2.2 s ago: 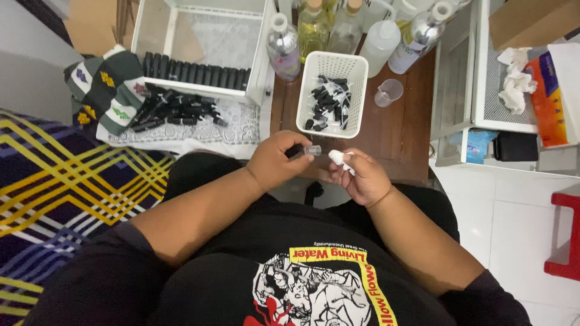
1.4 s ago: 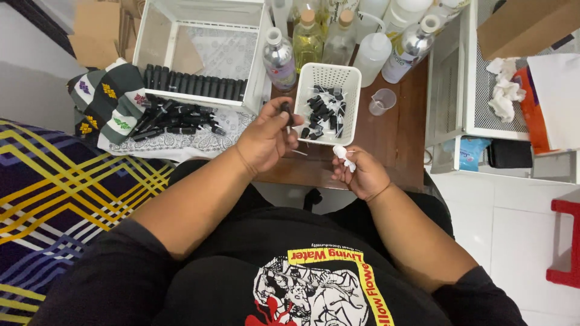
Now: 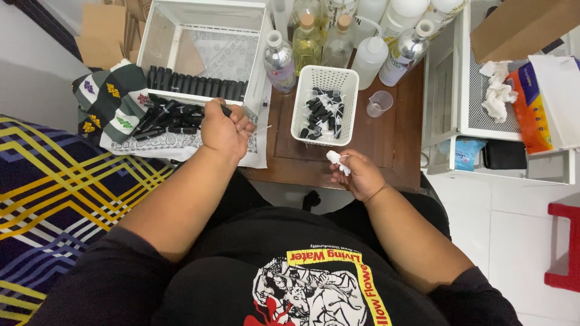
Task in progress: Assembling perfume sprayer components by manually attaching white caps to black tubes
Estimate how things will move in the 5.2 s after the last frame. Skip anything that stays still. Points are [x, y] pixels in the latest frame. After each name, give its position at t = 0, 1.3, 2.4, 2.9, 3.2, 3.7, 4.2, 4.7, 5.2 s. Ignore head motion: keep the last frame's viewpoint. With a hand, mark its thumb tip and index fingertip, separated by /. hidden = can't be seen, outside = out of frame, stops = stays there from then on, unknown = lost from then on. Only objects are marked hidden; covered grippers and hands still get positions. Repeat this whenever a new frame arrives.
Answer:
crumpled white tissue: [337, 161] [333, 164] [339, 155] [320, 167] [314, 167] [321, 168] [333, 158] [336, 161] [343, 151]
black sprayer pump with dip tube: [226, 110] [233, 113] [270, 120] [305, 176] [309, 179] [305, 180] [301, 175] [295, 169] [298, 169]
left hand: [221, 100]/[227, 106] [227, 101]/[232, 105] [270, 116]/[264, 117] [311, 165]/[311, 164] [314, 167]/[315, 175] [315, 170]/[312, 180] [308, 165]/[307, 171] [302, 160]/[301, 167] [300, 159]/[302, 154]
right hand: [339, 160]/[338, 160] [335, 164]/[334, 163] [341, 157]/[343, 150] [325, 173]/[321, 159] [322, 174]/[316, 162] [326, 168]/[326, 164] [334, 161]/[336, 155] [335, 163]/[337, 155] [344, 155]/[342, 145]

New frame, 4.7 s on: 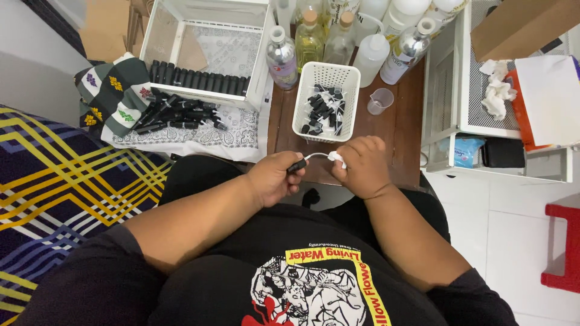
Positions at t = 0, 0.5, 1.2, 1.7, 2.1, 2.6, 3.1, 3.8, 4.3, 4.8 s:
crumpled white tissue: [336, 158] [344, 148] [317, 162] [334, 149] [343, 146] [318, 158] [317, 161] [321, 168] [324, 173] [334, 166]
black sprayer pump with dip tube: [296, 166] [299, 166] [306, 174] [299, 162] [292, 155] [306, 170] [303, 169] [293, 158] [307, 178] [314, 169]
left hand: [303, 157]/[302, 163] [302, 155]/[303, 151] [314, 165]/[312, 167] [304, 152]/[302, 155] [295, 145]/[294, 146] [308, 159]/[315, 159] [307, 159]/[314, 160] [294, 148]/[301, 146] [312, 168]/[316, 171] [314, 162]/[318, 168]
right hand: [336, 160]/[338, 153] [345, 153]/[343, 143] [324, 163]/[319, 161] [337, 153]/[336, 150] [346, 150]/[345, 146] [323, 165]/[319, 154] [328, 161]/[322, 157] [352, 144]/[355, 143] [326, 161]/[320, 163] [334, 154]/[332, 157]

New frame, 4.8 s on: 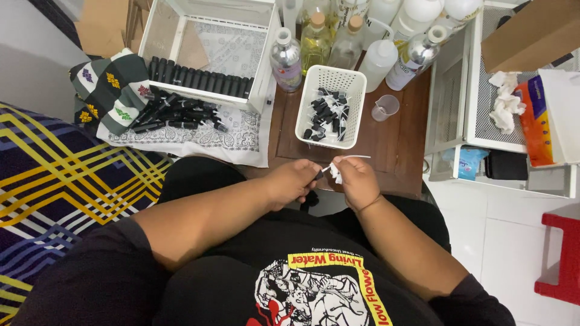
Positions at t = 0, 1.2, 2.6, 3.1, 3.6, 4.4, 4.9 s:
crumpled white tissue: [336, 172] [336, 185] [321, 187] [341, 169] [328, 183] [340, 153] [325, 169]
black sprayer pump with dip tube: [316, 176] [301, 168] [316, 174] [317, 179] [314, 177] [308, 164] [311, 171]
left hand: [317, 169]/[321, 174] [299, 161]/[309, 159] [318, 176]/[309, 192] [317, 175]/[312, 190] [313, 175]/[313, 188] [311, 170]/[311, 159] [309, 168]/[311, 170]
right hand: [336, 160]/[334, 162] [328, 174]/[335, 182] [320, 173]/[319, 168] [344, 157]/[342, 156] [325, 171]/[323, 167] [336, 146]/[341, 132] [322, 173]/[322, 157]

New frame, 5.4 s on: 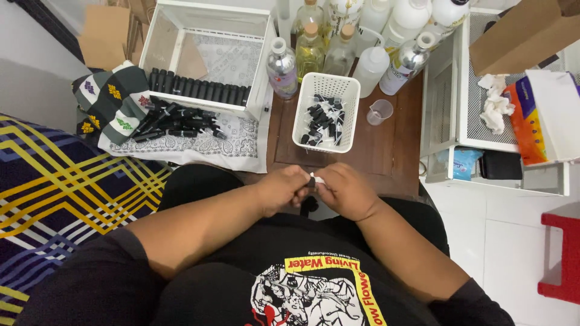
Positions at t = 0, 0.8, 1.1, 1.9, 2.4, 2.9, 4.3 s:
crumpled white tissue: [318, 180] [331, 179] [331, 178] [329, 181] [327, 179] [328, 181] [346, 178]
black sprayer pump with dip tube: [310, 182] [316, 171] [316, 171] [316, 176] [310, 174] [313, 181] hidden
left hand: [310, 178]/[311, 180] [318, 175]/[317, 164] [316, 175]/[325, 163] [310, 166]/[321, 168] [315, 170]/[315, 169] [316, 172]/[316, 174] [228, 137]/[224, 136]
right hand: [316, 184]/[315, 175] [323, 177]/[322, 178] [323, 177]/[322, 177] [321, 180]/[319, 178] [318, 179]/[320, 180] [320, 181]/[322, 184] [347, 169]/[341, 176]

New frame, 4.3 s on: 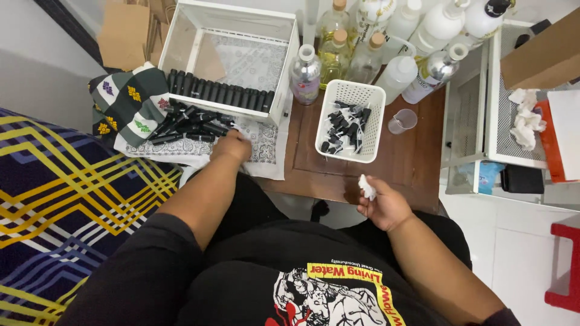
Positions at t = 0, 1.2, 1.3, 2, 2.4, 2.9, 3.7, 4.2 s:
crumpled white tissue: [366, 187] [357, 215] [359, 215] [361, 220] [357, 204] [345, 199] [353, 192] [346, 194]
black sprayer pump with dip tube: hidden [350, 191] [350, 194] [346, 208] [315, 181] [338, 194] [338, 194] [333, 183]
left hand: [247, 142]/[241, 140] [358, 201]/[362, 189] [359, 202]/[360, 191] [346, 216]/[343, 201] [318, 189]/[307, 180] [346, 204]/[343, 189] [340, 205]/[340, 191] [344, 198]/[336, 188]
right hand: [367, 178]/[361, 184] [359, 199]/[342, 197] [352, 197]/[351, 205] [347, 211]/[354, 219] [353, 194]/[350, 195] [341, 196]/[337, 190] [343, 192]/[346, 184] [340, 197]/[340, 186]

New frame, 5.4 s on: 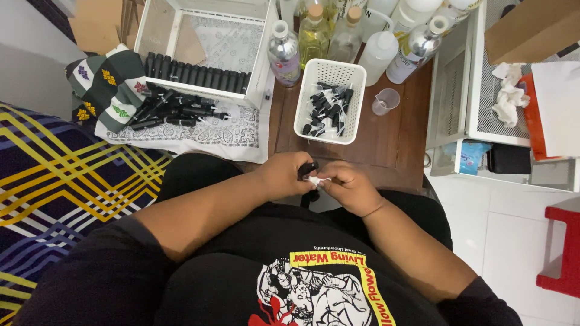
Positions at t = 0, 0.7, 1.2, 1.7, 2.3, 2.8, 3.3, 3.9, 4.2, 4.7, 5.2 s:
crumpled white tissue: [317, 181] [319, 179] [319, 178] [315, 184] [319, 173] [326, 169] [323, 173] [327, 170] [324, 173] [332, 177] [325, 176]
black sprayer pump with dip tube: [307, 168] [306, 166] [301, 157] [300, 159] [298, 158] [309, 170] [306, 164] [307, 161] [306, 162] [311, 179] [307, 170]
left hand: [315, 184]/[311, 170] [317, 181]/[311, 171] [315, 175]/[307, 170] [315, 175]/[307, 172] [314, 172]/[304, 166] [315, 175]/[318, 164] [316, 171]/[313, 164] [318, 171]/[315, 156] [319, 169]/[315, 161] [320, 186]/[321, 177] [320, 176]/[316, 169]
right hand: [318, 181]/[317, 175] [320, 181]/[320, 176] [322, 180]/[321, 171] [317, 182]/[314, 178] [328, 172]/[323, 167] [333, 168]/[328, 164] [328, 173]/[325, 170] [334, 169]/[329, 164] [329, 172]/[326, 167] stops

